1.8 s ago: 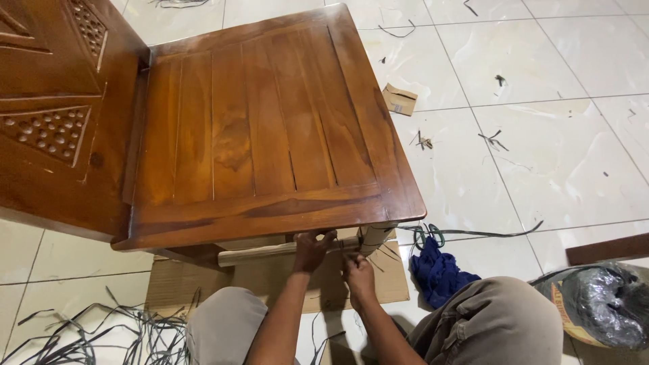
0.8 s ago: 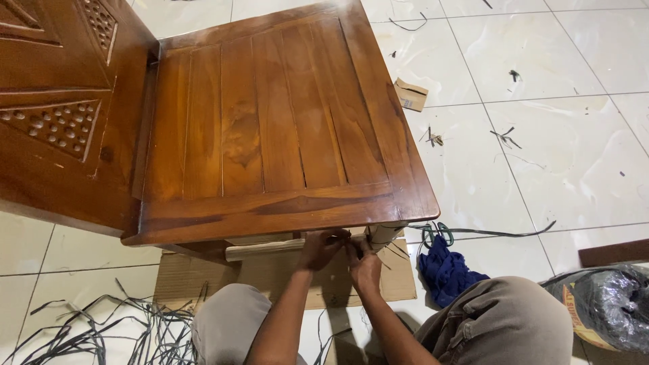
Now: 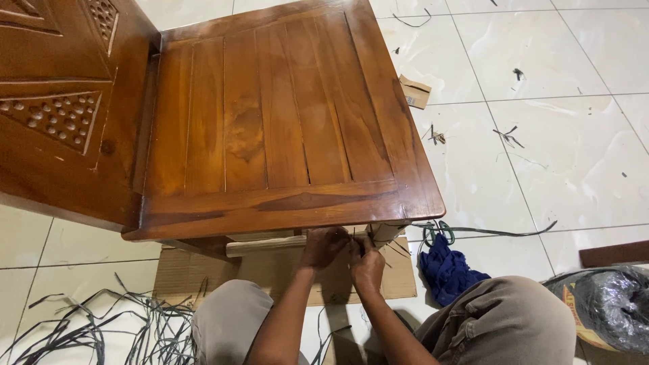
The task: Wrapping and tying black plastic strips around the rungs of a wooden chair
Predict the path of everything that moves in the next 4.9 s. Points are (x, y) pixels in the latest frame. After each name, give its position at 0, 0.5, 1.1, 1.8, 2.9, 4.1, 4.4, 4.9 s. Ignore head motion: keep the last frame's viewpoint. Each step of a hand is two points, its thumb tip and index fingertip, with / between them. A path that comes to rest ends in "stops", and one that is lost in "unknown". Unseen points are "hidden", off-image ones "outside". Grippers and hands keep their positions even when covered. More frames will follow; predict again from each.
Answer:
left hand: (346, 241)/(347, 237) (346, 241)/(347, 237) (347, 241)/(348, 238) (346, 240)/(347, 236) (349, 240)/(349, 236) (344, 236)/(344, 233) (343, 235)/(342, 229) (322, 239)/(322, 240)
right hand: (352, 243)/(354, 240) (350, 243)/(362, 242) (351, 243)/(354, 244) (353, 243)/(350, 242) (352, 243)/(349, 242) (354, 262)/(354, 262) (346, 277)/(347, 278) (339, 302)/(336, 302)

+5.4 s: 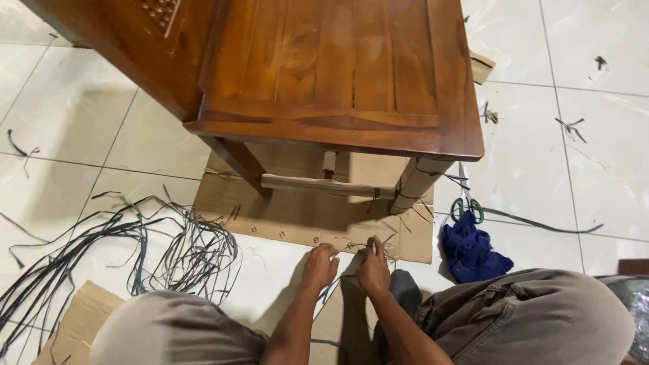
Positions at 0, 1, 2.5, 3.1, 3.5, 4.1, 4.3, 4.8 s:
thin black plastic strip: (348, 249) (338, 240) (355, 231) (347, 207) (347, 205) (344, 198) (346, 188) (352, 185)
left hand: (335, 260)/(337, 255) (339, 232)/(338, 234) (342, 187)/(343, 180) (347, 184)/(346, 182) (349, 181)/(344, 178) (347, 182)/(343, 182) stops
right hand: (364, 268)/(362, 253) (340, 254)/(344, 259) (356, 222)/(351, 218) (352, 206)/(347, 207) (354, 206)/(348, 208) (345, 204)/(342, 206) (350, 185)/(348, 195) (354, 176)/(352, 180)

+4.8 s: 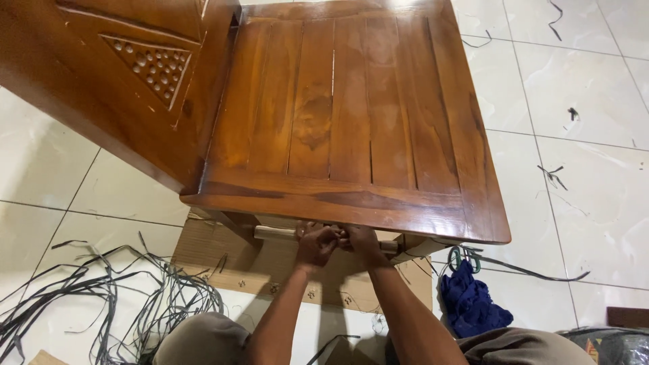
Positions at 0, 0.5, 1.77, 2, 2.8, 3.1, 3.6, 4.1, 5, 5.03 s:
thin black plastic strip: (341, 235) (336, 236) (335, 245) (336, 246) (333, 247) (333, 247) (335, 249) (335, 250) (338, 245) (338, 245)
left hand: (339, 240)/(337, 238) (333, 236)/(332, 234) (337, 235)/(335, 232) (336, 237)/(332, 235) (330, 254)/(331, 252) (328, 256)/(330, 253) (329, 259)/(328, 261) (331, 266)/(329, 267) (333, 247)/(330, 242) (335, 247)/(331, 243)
right hand: (343, 224)/(341, 227) (350, 244)/(344, 255) (334, 261)/(330, 257) (336, 262)/(334, 264) (327, 274)/(327, 283) (325, 280)/(325, 289) (339, 257)/(340, 261) (334, 248)/(335, 248) stops

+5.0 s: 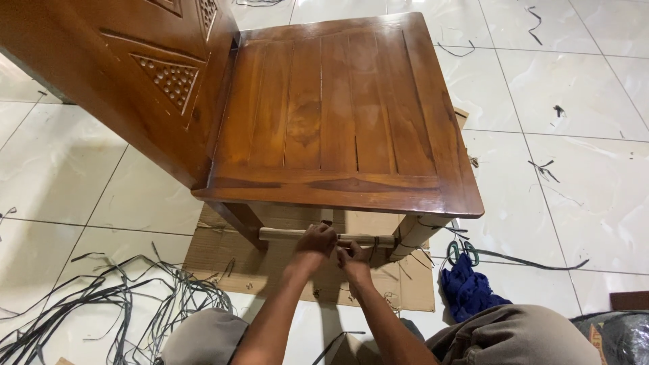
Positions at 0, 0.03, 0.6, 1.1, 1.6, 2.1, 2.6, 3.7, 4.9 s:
right hand: (337, 249)/(334, 245) (337, 249)/(334, 246) (338, 250)/(337, 249) (339, 251)/(343, 252) (338, 255)/(337, 252) (340, 251)/(339, 252) (338, 256)/(340, 258) (341, 250)/(340, 245) (337, 244)/(340, 247)

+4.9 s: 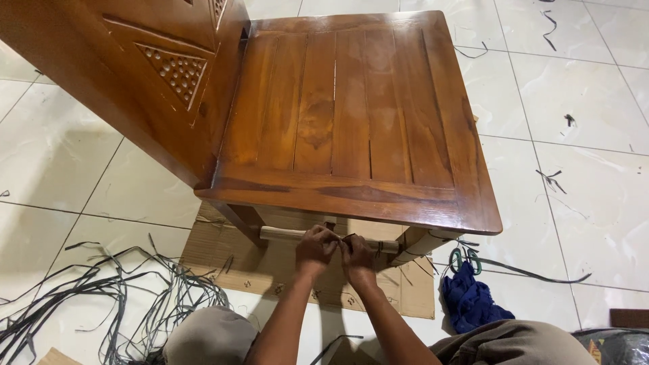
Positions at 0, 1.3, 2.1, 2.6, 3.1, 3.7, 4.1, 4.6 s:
right hand: (342, 242)/(344, 244) (341, 245)/(341, 242) (343, 246)/(341, 243) (342, 246)/(341, 243) (340, 248)/(339, 244) (344, 259)/(347, 257) stops

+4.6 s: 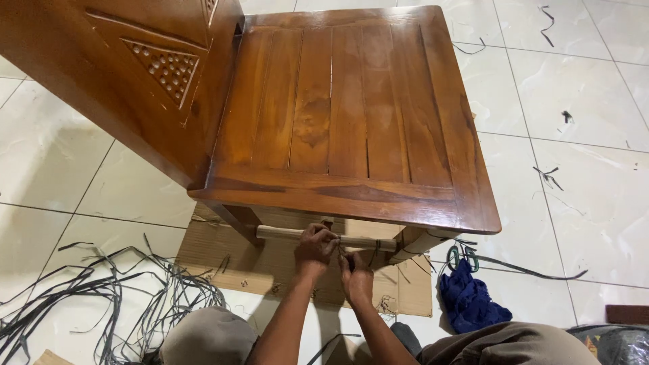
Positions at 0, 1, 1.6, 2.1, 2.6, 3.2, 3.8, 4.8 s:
wide black plastic strip: (336, 337) (336, 337) (336, 337) (336, 337) (336, 337) (336, 337) hidden outside
left hand: (336, 241)/(333, 240) (335, 245)/(336, 240) (325, 260)/(326, 249) (293, 285)/(297, 278) (288, 309)/(293, 304) (269, 320)/(275, 311) (259, 333)/(266, 318) (273, 342)/(267, 326)
right hand: (341, 260)/(345, 258) (341, 291)/(342, 292) (345, 299)/(346, 300) (343, 295)/(345, 294) (327, 333)/(324, 320) (324, 323)/(321, 310) (314, 356)/(313, 351) (308, 360)/(315, 364)

